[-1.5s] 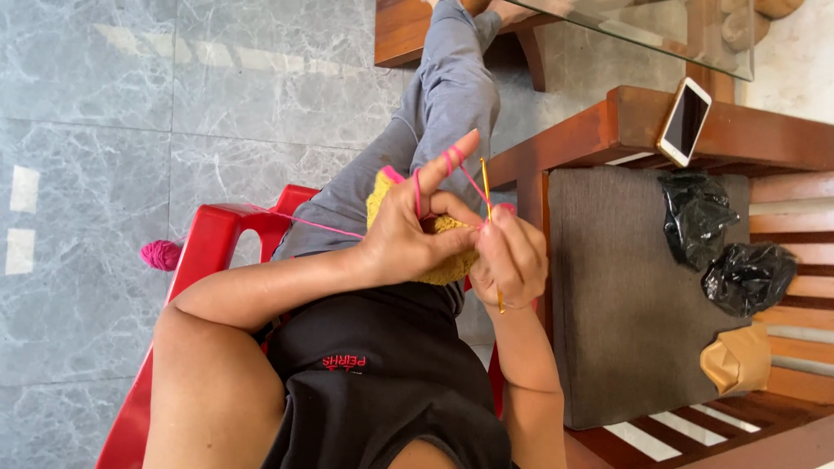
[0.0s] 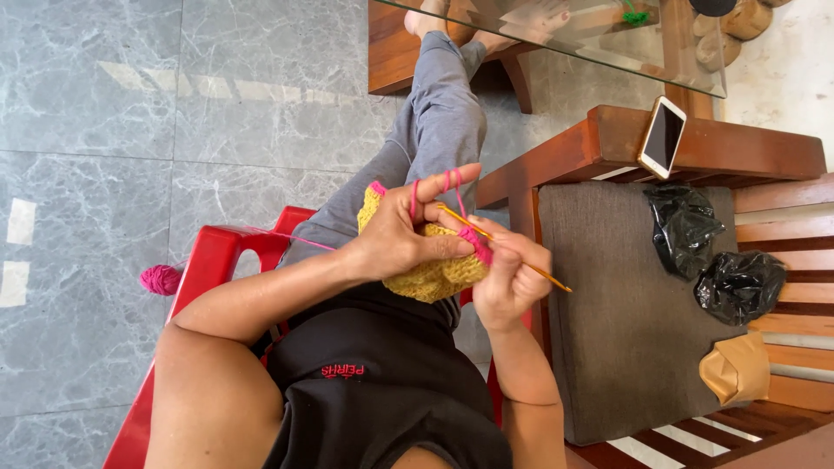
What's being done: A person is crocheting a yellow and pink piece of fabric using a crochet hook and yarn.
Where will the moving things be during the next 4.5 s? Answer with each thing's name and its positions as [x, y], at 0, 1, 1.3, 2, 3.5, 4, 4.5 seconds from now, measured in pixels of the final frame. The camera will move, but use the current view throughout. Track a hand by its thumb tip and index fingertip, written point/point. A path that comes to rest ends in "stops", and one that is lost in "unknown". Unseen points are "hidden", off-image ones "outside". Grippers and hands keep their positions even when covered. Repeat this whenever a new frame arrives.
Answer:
gold crochet hook: [506, 249] [538, 252] [485, 289] [536, 253] [528, 277] [503, 264] [503, 262]
left hand: [471, 256]/[477, 169] [455, 253]/[480, 200] [466, 249]/[473, 185] [467, 251]/[472, 219] [461, 250]/[461, 149] [474, 256]/[474, 171] [469, 238]/[467, 158]
right hand: [514, 252]/[502, 241] [564, 251]/[546, 247] [473, 275]/[478, 272] [549, 249]/[535, 246] [537, 283]/[525, 269] [503, 262]/[500, 256] [497, 272]/[497, 256]

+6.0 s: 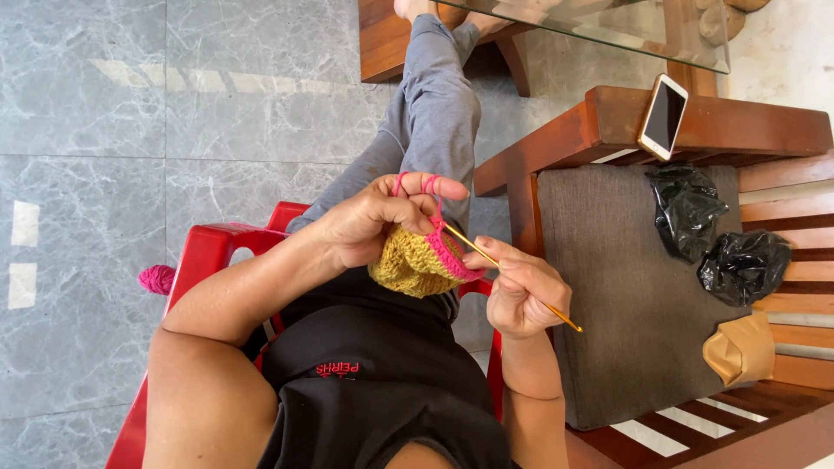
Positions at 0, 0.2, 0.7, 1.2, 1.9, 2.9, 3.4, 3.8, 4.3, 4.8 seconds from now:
gold crochet hook: [512, 276] [521, 272] [516, 234] [521, 251] [526, 135] [481, 230] [529, 269] [500, 250] [514, 228] [500, 275]
yellow and pink crochet piece: [421, 261] [421, 261] [422, 261] [420, 264] [446, 202] [411, 196] [443, 236] [423, 233] [424, 250] [419, 237]
left hand: [424, 233]/[460, 188] [421, 233]/[455, 190] [455, 240]/[464, 178] [430, 237]/[464, 186] [487, 132]/[491, 77] [453, 232]/[462, 192] [410, 173]/[446, 169] [466, 248]/[441, 134] [455, 242]/[461, 147] [453, 231]/[451, 150]
right hand: [513, 284]/[510, 271] [528, 278]/[515, 268] [534, 237]/[521, 233] [538, 255]/[513, 246] [567, 140]/[556, 143] [470, 231]/[474, 223] [529, 270]/[526, 259] [498, 259]/[499, 252] [541, 221]/[526, 220] [501, 252]/[498, 253]

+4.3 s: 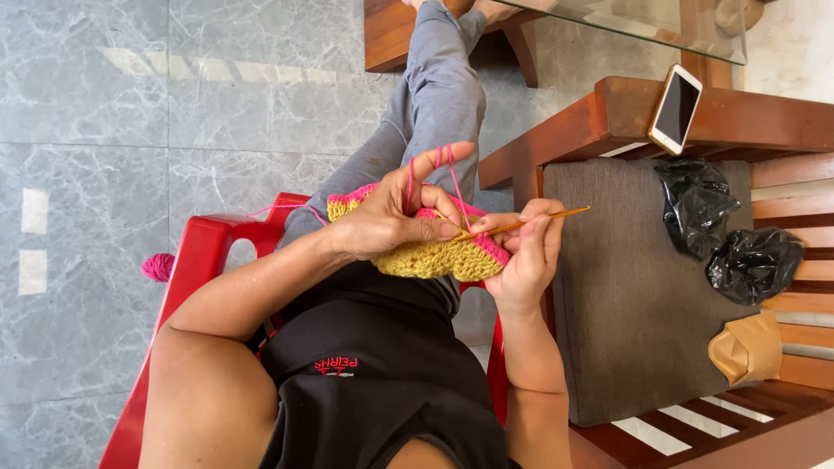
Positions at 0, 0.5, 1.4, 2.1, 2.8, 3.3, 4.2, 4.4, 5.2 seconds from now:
gold crochet hook: [521, 224] [506, 272] [502, 246] [500, 266] [511, 231] [510, 240] [508, 268] [516, 274] [494, 289]
left hand: [460, 238]/[468, 140] [458, 226]/[457, 143] [466, 236]/[461, 156] [461, 241]/[472, 166] [455, 240]/[468, 196] [430, 250]/[465, 157] [447, 223]/[434, 122] [446, 229]/[444, 132] [443, 230]/[443, 138]
right hand: [549, 217]/[533, 216] [507, 249]/[504, 249] [504, 238]/[496, 232] [505, 278]/[501, 262] [532, 228]/[517, 226] [523, 235]/[510, 235] [512, 281]/[509, 265] [521, 282]/[515, 269] [484, 296]/[489, 288]

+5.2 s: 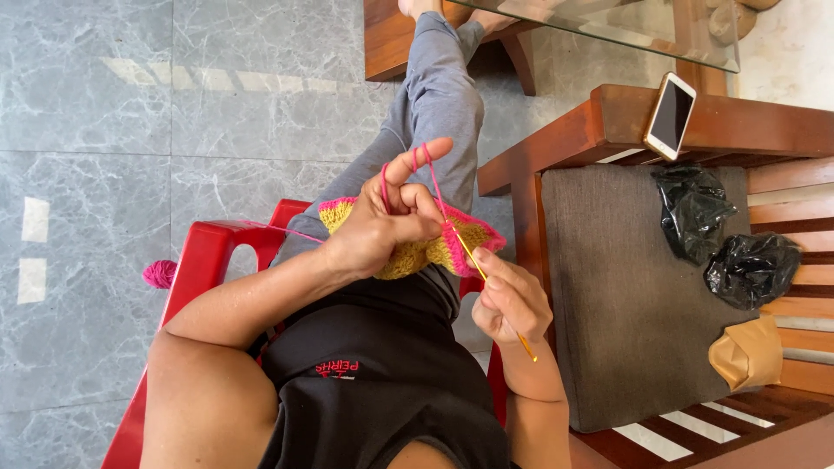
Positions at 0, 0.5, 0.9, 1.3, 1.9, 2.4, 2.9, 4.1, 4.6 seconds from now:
gold crochet hook: [494, 292] [489, 287] [502, 298] [515, 299] [526, 257] [492, 259] [526, 238] [527, 251] [512, 236]
yellow and pink crochet piece: [414, 245] [416, 245] [415, 248] [413, 246] [409, 243] [423, 242] [428, 255] [428, 257] [436, 253]
left hand: [444, 233]/[443, 143] [446, 234]/[428, 131] [440, 234]/[439, 147] [447, 248]/[460, 160] [447, 254]/[466, 170] [457, 251]/[469, 168] [448, 251]/[469, 183] [448, 243]/[463, 201] [440, 218]/[444, 203]
right hand: [484, 298]/[489, 290] [486, 296]/[491, 285] [498, 308]/[498, 293] [519, 311]/[514, 295] [542, 257]/[527, 254] [487, 260]/[487, 246] [550, 236]/[532, 232] [551, 255]/[532, 249] [532, 229]/[513, 231]

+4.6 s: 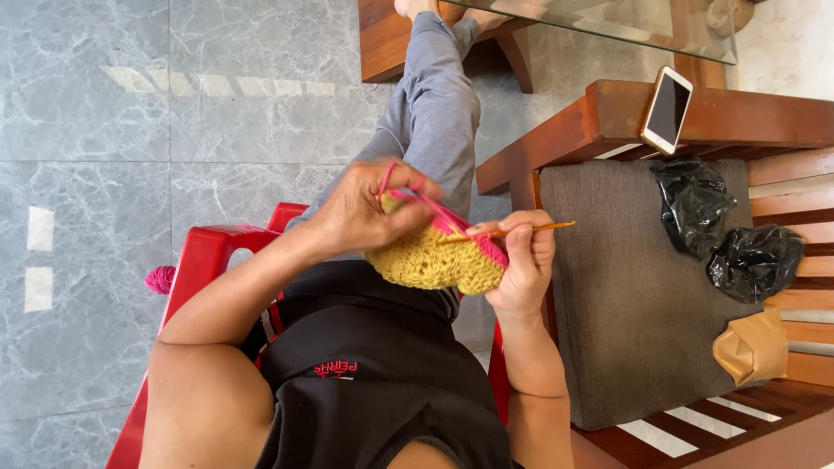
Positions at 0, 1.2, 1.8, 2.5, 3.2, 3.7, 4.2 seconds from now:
gold crochet hook: [508, 232] [513, 267] [497, 270] [517, 286] [527, 262] [522, 233] [520, 275]
left hand: [435, 215]/[439, 200] [457, 264]/[439, 143] [460, 255]/[451, 160] [444, 246]/[456, 170] [440, 252]/[463, 191] [443, 259]/[465, 212] [460, 261]/[474, 186]
right hand: [528, 224]/[510, 228] [519, 279]/[506, 264] [497, 262]/[475, 251] [524, 297]/[519, 282] [548, 269]/[528, 261] [547, 226]/[526, 228] [516, 257]/[506, 249]

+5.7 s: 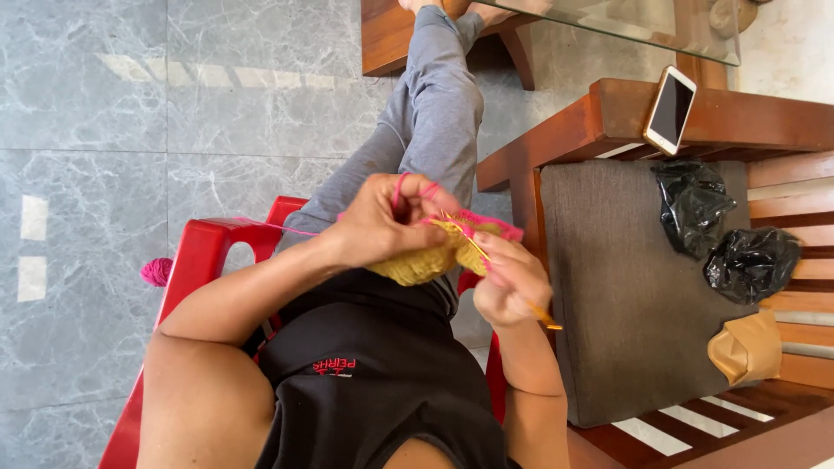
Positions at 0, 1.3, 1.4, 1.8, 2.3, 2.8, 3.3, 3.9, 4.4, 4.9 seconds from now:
gold crochet hook: [503, 274] [505, 259] [509, 275] [477, 259] [526, 277] [520, 287] [520, 278] [519, 281] [531, 268] [530, 247]
yellow and pink crochet piece: [433, 250] [439, 251] [442, 255] [428, 232] [434, 250] [434, 253] [433, 253] [432, 253] [432, 255] [446, 254]
left hand: [451, 240]/[459, 205] [421, 268]/[460, 184] [445, 289]/[458, 146] [463, 260]/[437, 151] [453, 250]/[458, 159] [448, 250]/[460, 170] [450, 251]/[462, 175] [448, 249]/[464, 185] [454, 250]/[465, 178] [446, 221]/[438, 218]
right hand: [491, 274]/[492, 261] [529, 260]/[509, 256] [512, 272]/[501, 266] [473, 270]/[478, 255] [545, 290]/[533, 274] [526, 301]/[524, 282] [539, 292]/[529, 275] [537, 293]/[530, 278] [550, 281]/[524, 268] [554, 247]/[536, 242]

